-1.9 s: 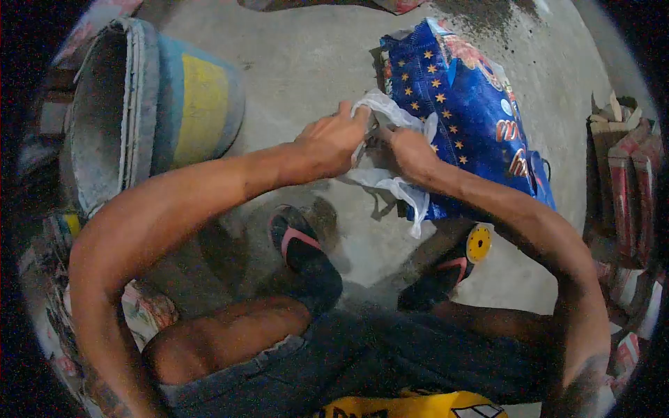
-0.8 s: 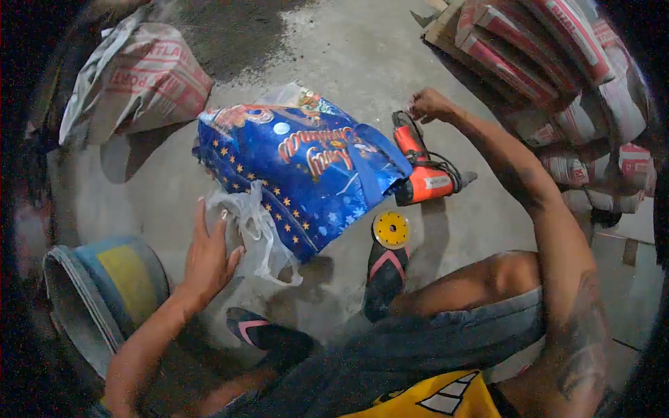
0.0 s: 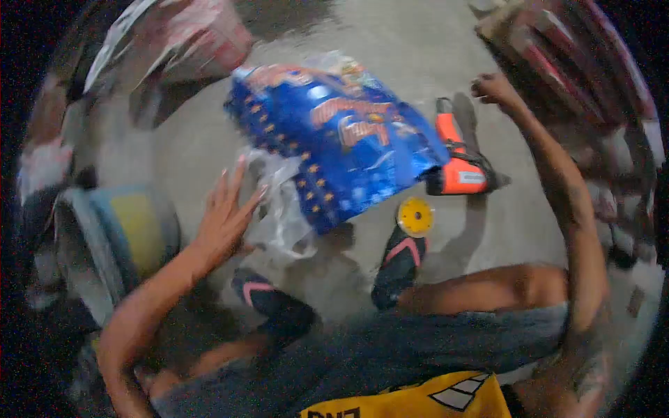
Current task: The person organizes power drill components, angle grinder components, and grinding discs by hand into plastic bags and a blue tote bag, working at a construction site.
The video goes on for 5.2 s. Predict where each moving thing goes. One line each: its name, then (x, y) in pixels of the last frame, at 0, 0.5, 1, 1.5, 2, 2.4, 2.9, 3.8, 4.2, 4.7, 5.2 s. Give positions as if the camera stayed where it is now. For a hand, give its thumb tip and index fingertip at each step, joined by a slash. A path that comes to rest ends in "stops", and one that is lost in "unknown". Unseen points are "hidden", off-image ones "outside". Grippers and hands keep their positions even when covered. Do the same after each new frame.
white plastic bag: (278, 204) (267, 200) (270, 203) (233, 176) (173, 88) (176, 55) (186, 47) (193, 69) (152, 96) (179, 74) (201, 38)
left hand: (250, 243)/(265, 189) (242, 219)/(242, 185) (246, 227)/(225, 178) (225, 179)/(226, 171) (113, 93)/(152, 77) (87, 87)/(132, 77) unknown
right hand: (472, 79)/(470, 84) (279, 205)/(258, 161) (277, 186)/(269, 173) (227, 212)/(219, 174) (220, 118)/(209, 116) (233, 29)/(209, 40) (257, 44)/(245, 53) (245, 66)/(236, 64) (223, 109)/(234, 106) (224, 93)/(232, 84) outside/(210, 17)

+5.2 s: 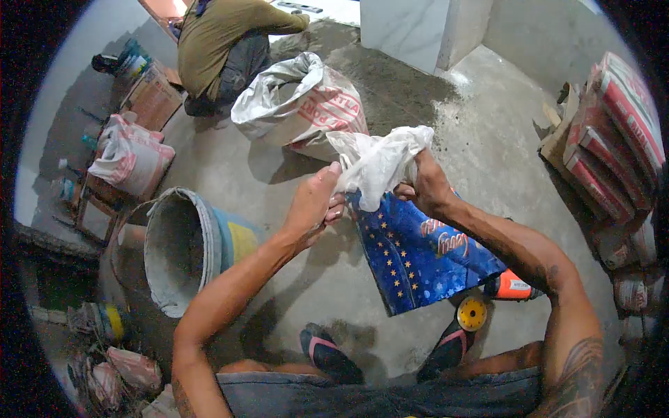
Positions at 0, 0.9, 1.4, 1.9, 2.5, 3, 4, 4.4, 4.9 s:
white plastic bag: (376, 162) (371, 201) (379, 225) (380, 185) (355, 178) (345, 182) (349, 170) (371, 144) (340, 206)
left hand: (337, 168)/(346, 181) (355, 185)/(349, 180) (356, 211)/(354, 198) (352, 155)/(345, 150) (341, 171)/(335, 155) (337, 160)/(327, 148) (337, 151)/(336, 148) (346, 156)/(356, 167) (357, 188)/(361, 194)
right hand: (411, 139)/(387, 154) (383, 191)/(364, 181) (409, 223)/(410, 221) (371, 174)/(372, 172) (356, 170)/(355, 169) (356, 200)/(358, 195) (372, 188)/(372, 176) (398, 132)/(393, 141) (375, 208)/(372, 199)

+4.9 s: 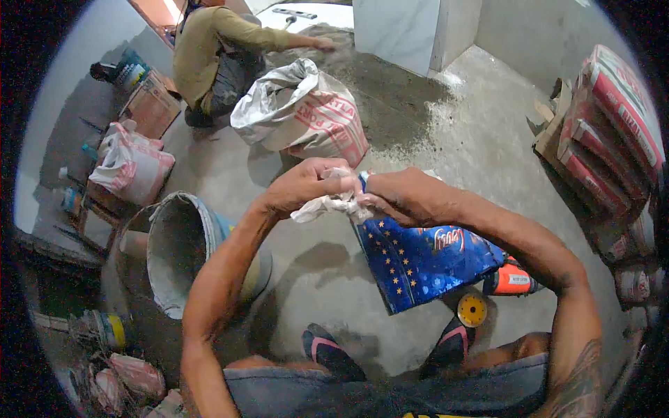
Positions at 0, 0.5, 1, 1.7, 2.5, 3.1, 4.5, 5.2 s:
white plastic bag: (337, 203) (371, 181) (368, 200) (380, 180) (365, 169) (369, 165) (381, 163) (382, 170)
left hand: (352, 185)/(356, 191) (359, 163)/(368, 168) (374, 183)/(374, 186) (377, 177)/(382, 180) (360, 170)/(358, 171) (365, 172)/(363, 163) (360, 169)/(362, 158) (368, 167)/(370, 156)
right hand: (369, 203)/(366, 195) (379, 182)/(386, 187) (371, 201)/(365, 205) (379, 176)/(373, 180) (382, 180)/(382, 177) (375, 171)/(377, 158) (376, 150)/(372, 158) (383, 168)/(377, 173)

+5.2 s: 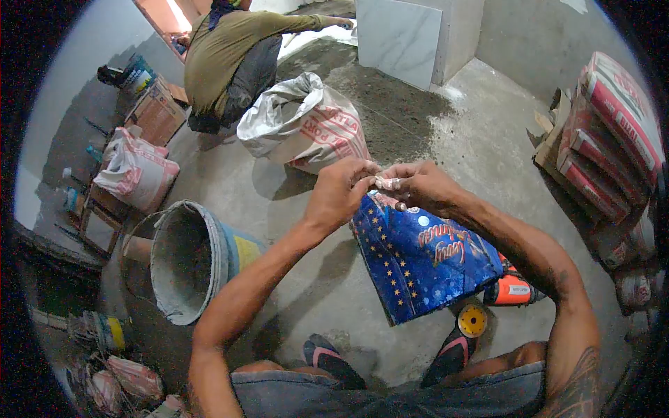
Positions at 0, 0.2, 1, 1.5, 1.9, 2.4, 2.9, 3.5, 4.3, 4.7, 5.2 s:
white plastic bag: (385, 184) (387, 186) (381, 190) (464, 210) (520, 307) (507, 312) (465, 265) hidden hidden hidden hidden
blue Christmas tote bag: (422, 255) (422, 255) (422, 255) (422, 255) (436, 247) (437, 254) (435, 253) (430, 249) (433, 236) (448, 250) (450, 249)
orange heat gun: (512, 288) (512, 288) (512, 288) (512, 288) (512, 288) (512, 288) (512, 288) (511, 284) (538, 320) (474, 270) hidden
left hand: (372, 181)/(373, 171) (375, 186)/(377, 174) (370, 179)/(367, 184) (465, 213)/(462, 206) (458, 313)/(471, 291) (459, 257)/(467, 248) (445, 236)/(468, 227) (433, 226)/(455, 214) (432, 198)/(453, 182) (436, 238)/(465, 219) (471, 280)/(504, 256)
right hand: (386, 182)/(381, 187) (388, 186)/(382, 190) (398, 201)/(388, 184) (467, 227)/(464, 210) (515, 310)/(513, 305) (506, 316)/(501, 301) (461, 275)/(457, 271) (527, 301)/(533, 272) (564, 344)/(570, 292) (511, 310)/(515, 256) (424, 264)/(431, 250)

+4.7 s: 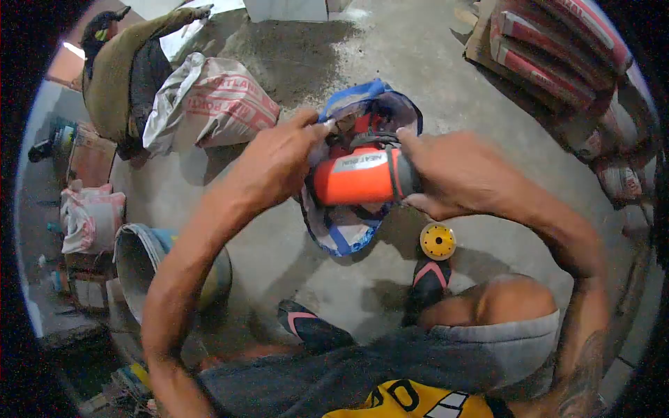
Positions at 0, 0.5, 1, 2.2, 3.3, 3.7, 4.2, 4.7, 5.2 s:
blue Christmas tote bag: (358, 162) (360, 160) (341, 176) (342, 177) (340, 165) (345, 168) (354, 163) (345, 164) (323, 156)
yellow grinding disc: (438, 240) (438, 240) (438, 240) (470, 168) (449, 230) (435, 230) (432, 219) (431, 249) (444, 232)
left hand: (304, 155)/(330, 125) (365, 184)/(394, 147) (276, 187)/(311, 156) (358, 224)/(375, 208) (329, 199)/(349, 181) (356, 219)/(354, 206) (340, 154)/(339, 145) (309, 109)/(311, 94) (306, 76)/(311, 65)
right hand: (428, 204)/(409, 143) (339, 184)/(341, 168) (449, 208)/(453, 203) (464, 144)/(469, 140) (435, 206)/(437, 209) (409, 212)/(406, 218) (403, 206)/(399, 209) (400, 243)/(394, 243) (406, 239)/(403, 241)

